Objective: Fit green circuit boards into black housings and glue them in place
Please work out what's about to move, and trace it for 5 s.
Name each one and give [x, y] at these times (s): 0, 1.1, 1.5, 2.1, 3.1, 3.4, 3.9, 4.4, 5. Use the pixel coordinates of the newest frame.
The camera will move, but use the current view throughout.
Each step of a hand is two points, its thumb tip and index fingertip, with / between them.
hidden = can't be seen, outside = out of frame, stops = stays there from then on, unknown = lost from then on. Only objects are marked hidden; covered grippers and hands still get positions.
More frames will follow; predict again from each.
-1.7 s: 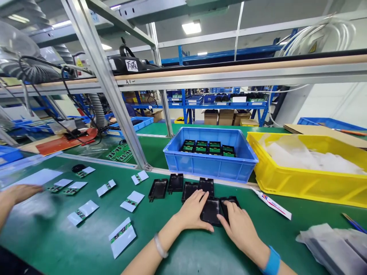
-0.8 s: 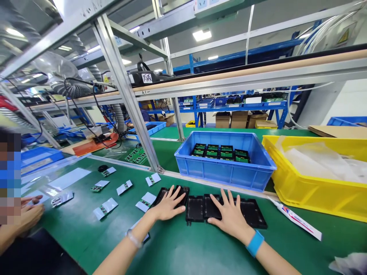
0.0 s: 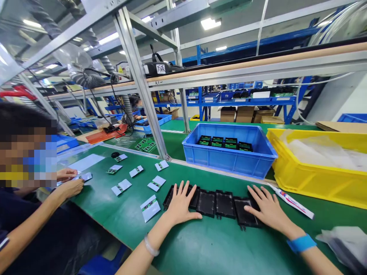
green circuit board with white panel: [150, 208] [156, 200] [215, 211] [256, 222] [266, 211] [264, 212] [263, 214] stops
left hand: [203, 220]/[195, 187] [158, 206]/[156, 187] [207, 206]/[221, 203] [252, 203]/[263, 217] [253, 231]/[252, 201] [254, 235]/[251, 201] [253, 232]/[258, 208] [254, 228]/[258, 210] [253, 228]/[259, 211]
right hand: [243, 207]/[245, 189] [239, 229]/[233, 212] [234, 221]/[230, 208] unknown

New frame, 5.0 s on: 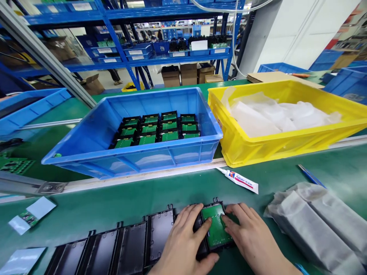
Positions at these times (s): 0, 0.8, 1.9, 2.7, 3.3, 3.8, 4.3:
green circuit board with white panel: [216, 225] [215, 225] [213, 221] [217, 224] [213, 218] [215, 221] [215, 221]
green circuit board with white panel: [20, 264] [20, 264] [20, 264] [20, 264] [20, 264] [20, 264] [6, 270]
left hand: [208, 253]/[212, 221] [211, 251]/[212, 221] [221, 254]/[214, 248] [220, 253]/[217, 242] [222, 264]/[219, 250] outside outside/[0, 271]
right hand: [230, 219]/[223, 220] [229, 223]/[220, 219] [221, 237]/[214, 226] [230, 222]/[220, 229] [226, 240]/[225, 243] unknown

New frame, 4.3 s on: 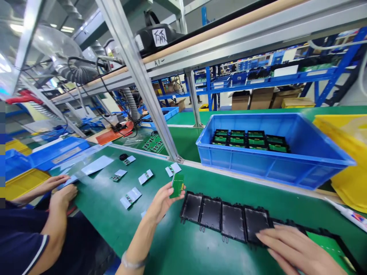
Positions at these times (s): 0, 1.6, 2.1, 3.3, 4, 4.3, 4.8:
green circuit board with white panel: [177, 185] [344, 228] [308, 232] [294, 229] [296, 227] [295, 226] [293, 226]
right hand: [268, 245]/[253, 233] [349, 227]/[347, 220] [327, 244]/[311, 231] [310, 240]/[295, 236] [307, 236]/[299, 240] [301, 239]/[295, 241] [306, 246]/[295, 242]

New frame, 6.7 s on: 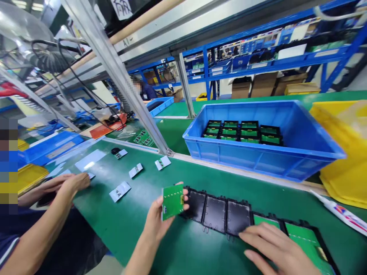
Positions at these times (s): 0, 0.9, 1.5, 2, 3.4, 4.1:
green circuit board with white panel: [173, 201] [243, 215] [238, 216] stops
left hand: [165, 194]/[182, 185] [231, 237]/[232, 190] [233, 246]/[231, 208] [232, 240]/[235, 211] [230, 222]/[235, 204] [227, 220]/[233, 198]

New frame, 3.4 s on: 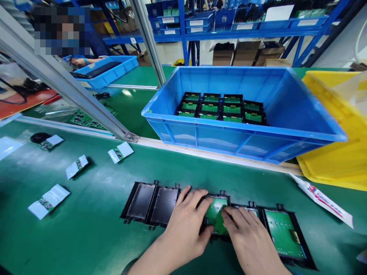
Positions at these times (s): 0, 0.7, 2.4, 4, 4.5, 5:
green circuit board with white panel: [49, 201] [49, 201] [80, 194] [191, 240] [189, 261] [192, 254]
left hand: [208, 225]/[215, 202] [205, 221]/[213, 193] [45, 194]/[81, 181] unknown

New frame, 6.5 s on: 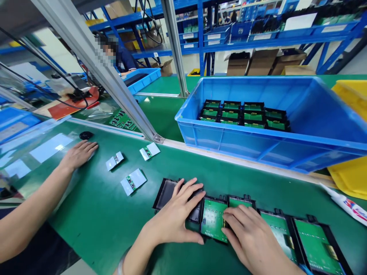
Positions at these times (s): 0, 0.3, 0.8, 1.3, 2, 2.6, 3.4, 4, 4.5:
green circuit board with white panel: [214, 219] [213, 216] [212, 215] [212, 211] [211, 212] [214, 218] [208, 240] stops
green circuit board with white panel: [133, 182] [133, 182] [133, 182] [133, 182] [133, 182] [133, 182] [133, 181] [173, 197] [184, 197]
left hand: [206, 244]/[208, 194] [207, 243]/[207, 195] [208, 244]/[207, 194] [214, 243]/[213, 215] [213, 228]/[215, 213] [213, 225]/[215, 203] [152, 192]/[146, 168] [158, 189]/[179, 173] [159, 185]/[182, 170]
right hand: [227, 222]/[222, 220] [226, 219]/[221, 219] [229, 219]/[222, 218] [229, 227]/[220, 219] [227, 219]/[220, 215] [224, 218]/[224, 230] [231, 241]/[227, 206] [196, 218]/[187, 199] [198, 204]/[189, 201]

